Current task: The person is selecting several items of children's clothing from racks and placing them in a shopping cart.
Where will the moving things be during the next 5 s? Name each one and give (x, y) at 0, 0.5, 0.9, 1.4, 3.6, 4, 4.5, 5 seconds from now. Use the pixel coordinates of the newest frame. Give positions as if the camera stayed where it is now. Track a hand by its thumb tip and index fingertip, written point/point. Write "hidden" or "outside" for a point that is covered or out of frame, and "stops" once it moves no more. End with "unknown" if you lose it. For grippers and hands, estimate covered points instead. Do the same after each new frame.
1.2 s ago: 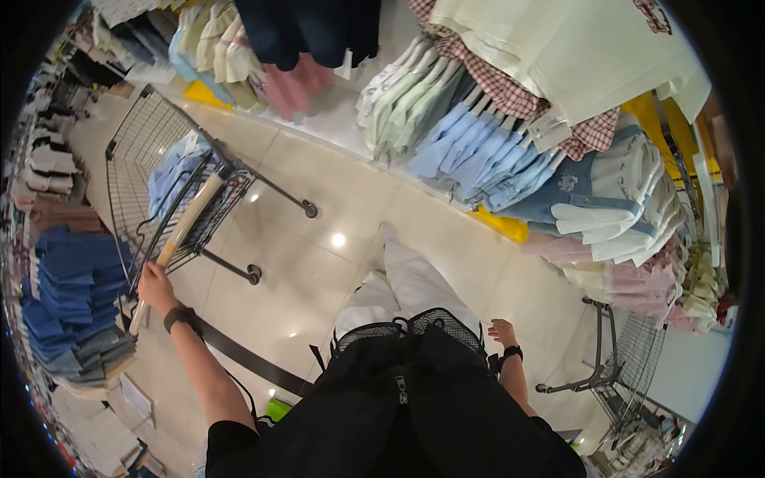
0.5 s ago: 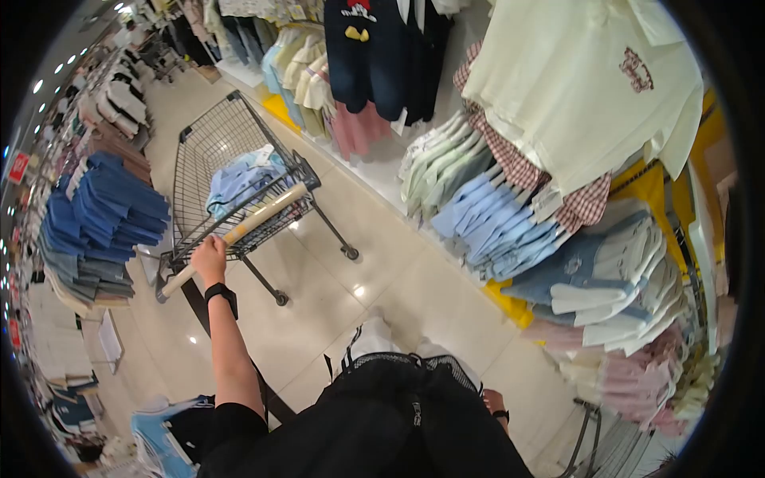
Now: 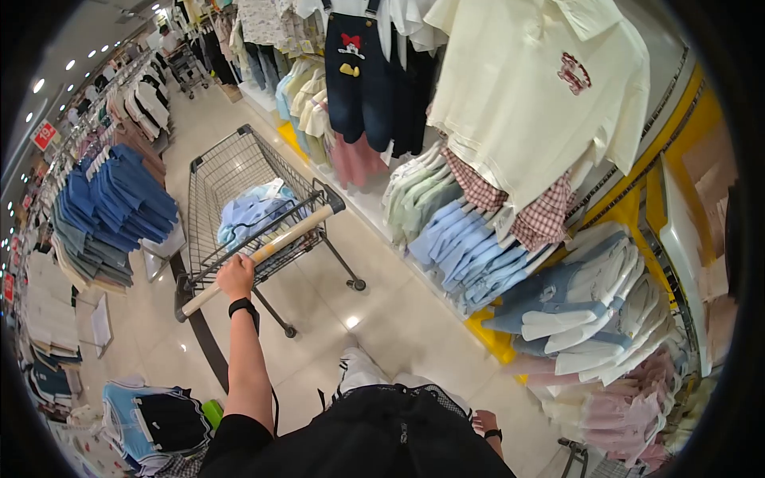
metal shopping cart with beige handle: (255, 215) (263, 223) (259, 211) (250, 184) (324, 173) (301, 181) (303, 200) (332, 234)
left hand: (243, 253)/(239, 262) (255, 256)/(248, 266) (246, 241)/(241, 253) (230, 204)/(225, 213) (286, 190)/(274, 199) (268, 199)/(260, 205) (258, 222)/(252, 227) unknown
right hand: (478, 408)/(475, 408) (481, 411)/(478, 412) (475, 403)/(473, 403) (522, 283)/(535, 276) (597, 333)/(606, 329) (563, 379)/(567, 372) (558, 419)/(565, 414) unknown

